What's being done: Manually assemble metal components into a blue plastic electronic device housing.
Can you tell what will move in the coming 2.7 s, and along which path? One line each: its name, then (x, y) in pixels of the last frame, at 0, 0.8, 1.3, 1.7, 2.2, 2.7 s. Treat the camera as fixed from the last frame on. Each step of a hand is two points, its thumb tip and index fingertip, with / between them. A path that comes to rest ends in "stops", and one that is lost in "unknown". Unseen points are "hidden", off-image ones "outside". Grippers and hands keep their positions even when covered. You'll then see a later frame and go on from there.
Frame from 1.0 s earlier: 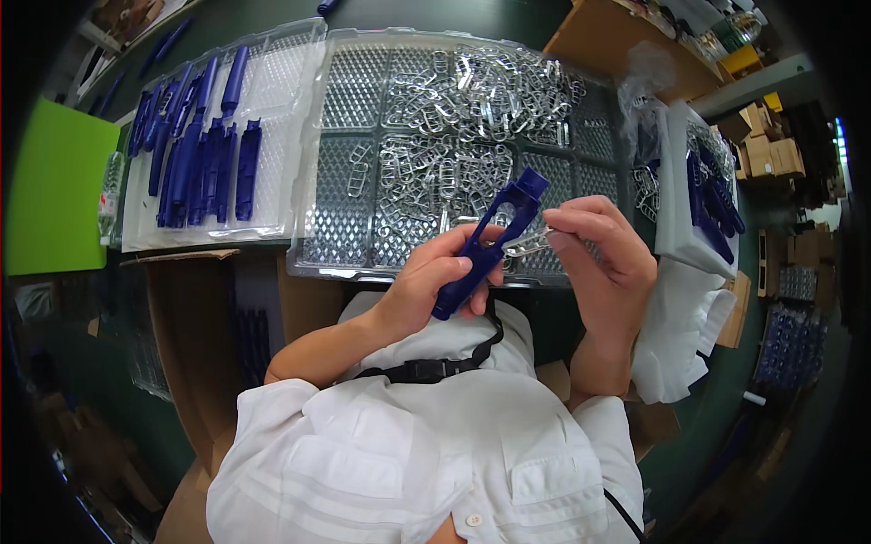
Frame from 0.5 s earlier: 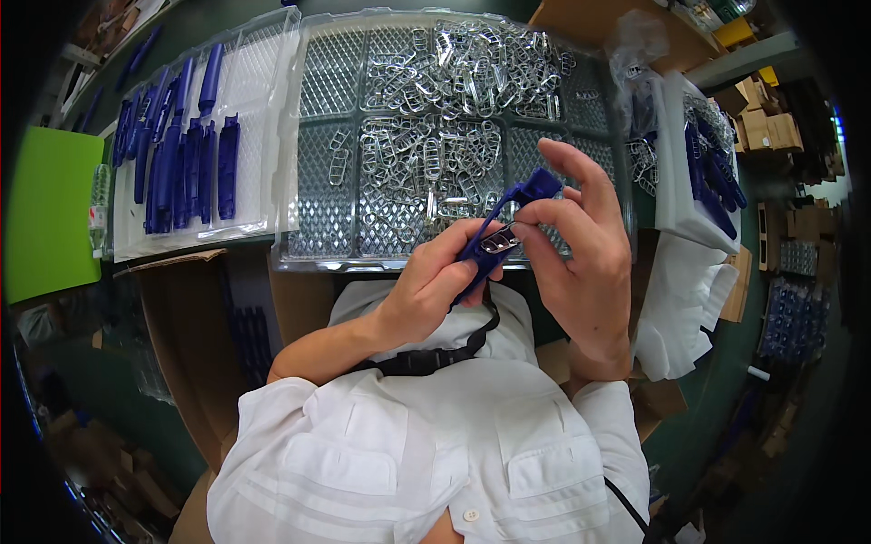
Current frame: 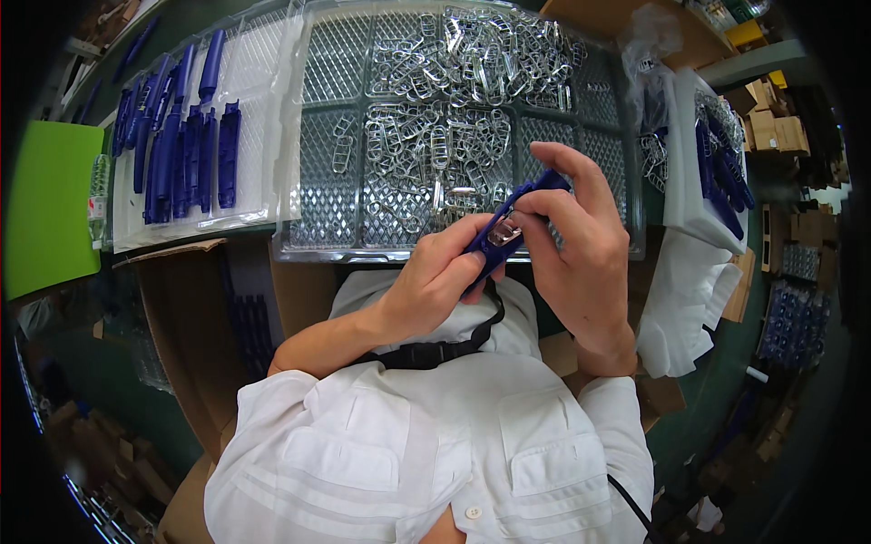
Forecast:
blue plastic device housing: (506, 230) (502, 202) (471, 220) (432, 205) (444, 103) outside
chrome oval button frame: (505, 231) hidden hidden (461, 197) (455, 100) hidden
left hand: (475, 255)/(506, 227) (487, 215)/(480, 214) (432, 254)/(440, 201) (413, 238)/(402, 181) (408, 138)/(434, 101) outside
right hand: (532, 214)/(534, 203) (531, 187)/(542, 166) (512, 193)/(545, 171) (512, 178)/(517, 149) (559, 192)/(576, 178) (588, 232)/(600, 223)

